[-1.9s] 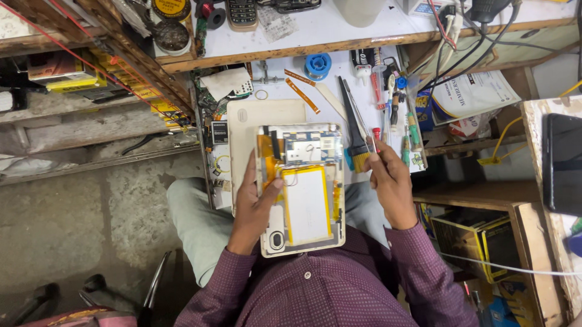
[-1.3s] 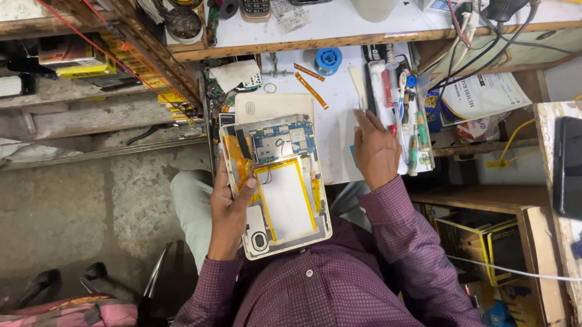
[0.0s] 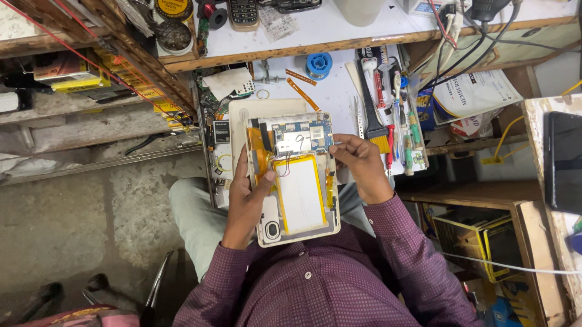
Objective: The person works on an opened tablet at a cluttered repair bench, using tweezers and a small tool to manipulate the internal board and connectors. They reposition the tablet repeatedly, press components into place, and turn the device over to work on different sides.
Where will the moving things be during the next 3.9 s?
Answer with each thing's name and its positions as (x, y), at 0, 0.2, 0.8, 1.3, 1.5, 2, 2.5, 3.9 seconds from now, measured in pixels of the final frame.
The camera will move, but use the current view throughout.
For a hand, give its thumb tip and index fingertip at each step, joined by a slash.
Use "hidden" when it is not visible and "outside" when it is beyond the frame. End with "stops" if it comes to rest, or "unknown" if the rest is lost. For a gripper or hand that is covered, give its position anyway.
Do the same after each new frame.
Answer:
opened tablet with exposed board and battery: (294, 178) (293, 171) (294, 164) (295, 163) (295, 164) (295, 164) (295, 164) (263, 166)
left hand: (272, 173)/(252, 143) (272, 165)/(254, 135) (271, 156)/(254, 129) (271, 155)/(254, 129) (271, 156)/(254, 130) (271, 156)/(255, 130) (271, 156)/(255, 130) (239, 159)/(227, 138)
right hand: (333, 149)/(330, 139) (334, 144)/(330, 135) (336, 136)/(331, 128) (337, 136)/(332, 126) (337, 137)/(332, 126) (337, 137)/(332, 127) (337, 138)/(332, 127) (352, 168)/(352, 150)

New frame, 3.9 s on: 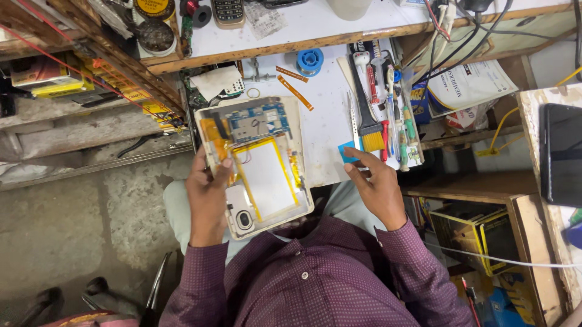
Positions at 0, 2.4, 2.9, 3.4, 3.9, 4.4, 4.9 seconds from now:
opened tablet with exposed board and battery: (256, 167) (262, 147) (263, 150) (266, 153) (281, 155) stops
left hand: (230, 161)/(218, 140) (251, 157)/(233, 128) (242, 156)/(218, 128) (232, 151)/(217, 134) (246, 156)/(236, 139) (246, 153)/(235, 137) (262, 154)/(259, 144)

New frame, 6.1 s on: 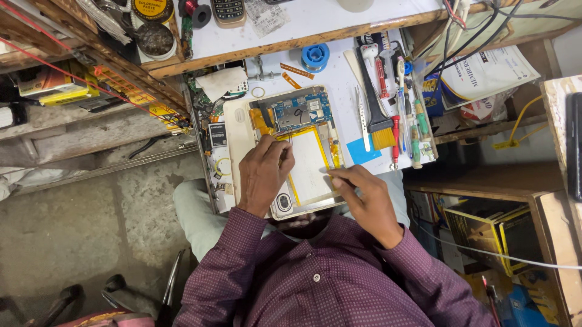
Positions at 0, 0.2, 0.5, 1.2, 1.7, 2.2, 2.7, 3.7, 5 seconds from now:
opened tablet with exposed board and battery: (297, 153) (298, 153) (298, 153) (300, 152) (299, 151) (299, 153) (300, 151) (303, 149) (307, 169)
left hand: (289, 152)/(286, 147) (291, 152)/(287, 147) (293, 151)/(287, 149) (255, 159)/(249, 154) (265, 163)/(249, 149) (268, 158)/(261, 147) (267, 156)/(267, 143) (279, 142)/(268, 129) (288, 153)/(276, 121)
right hand: (337, 183)/(331, 170) (328, 181)/(321, 169) (328, 184)/(319, 170) (352, 184)/(357, 165) (348, 184)/(347, 164) (350, 182)/(347, 163) (351, 181)/(348, 161) (352, 192)/(353, 165) (351, 142)/(338, 140)

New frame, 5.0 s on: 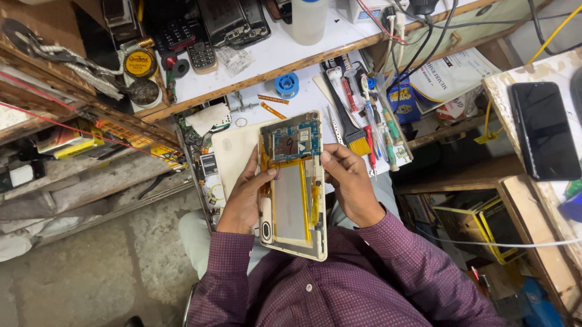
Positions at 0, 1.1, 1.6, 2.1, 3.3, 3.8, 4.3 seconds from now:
opened tablet with exposed board and battery: (292, 184) (290, 169) (292, 163) (296, 166) (300, 169) (285, 161) (279, 164)
left hand: (274, 172)/(262, 145) (267, 167)/(246, 140) (256, 164)/(239, 136) (258, 167)/(257, 143) (272, 157)/(257, 137) (268, 158)/(240, 133) (264, 159)/(249, 134)
right hand: (325, 155)/(314, 154) (320, 147)/(308, 138) (307, 144)/(304, 127) (312, 142)/(304, 126) (318, 142)/(313, 119) (325, 143)/(309, 131) (311, 183)/(299, 152)

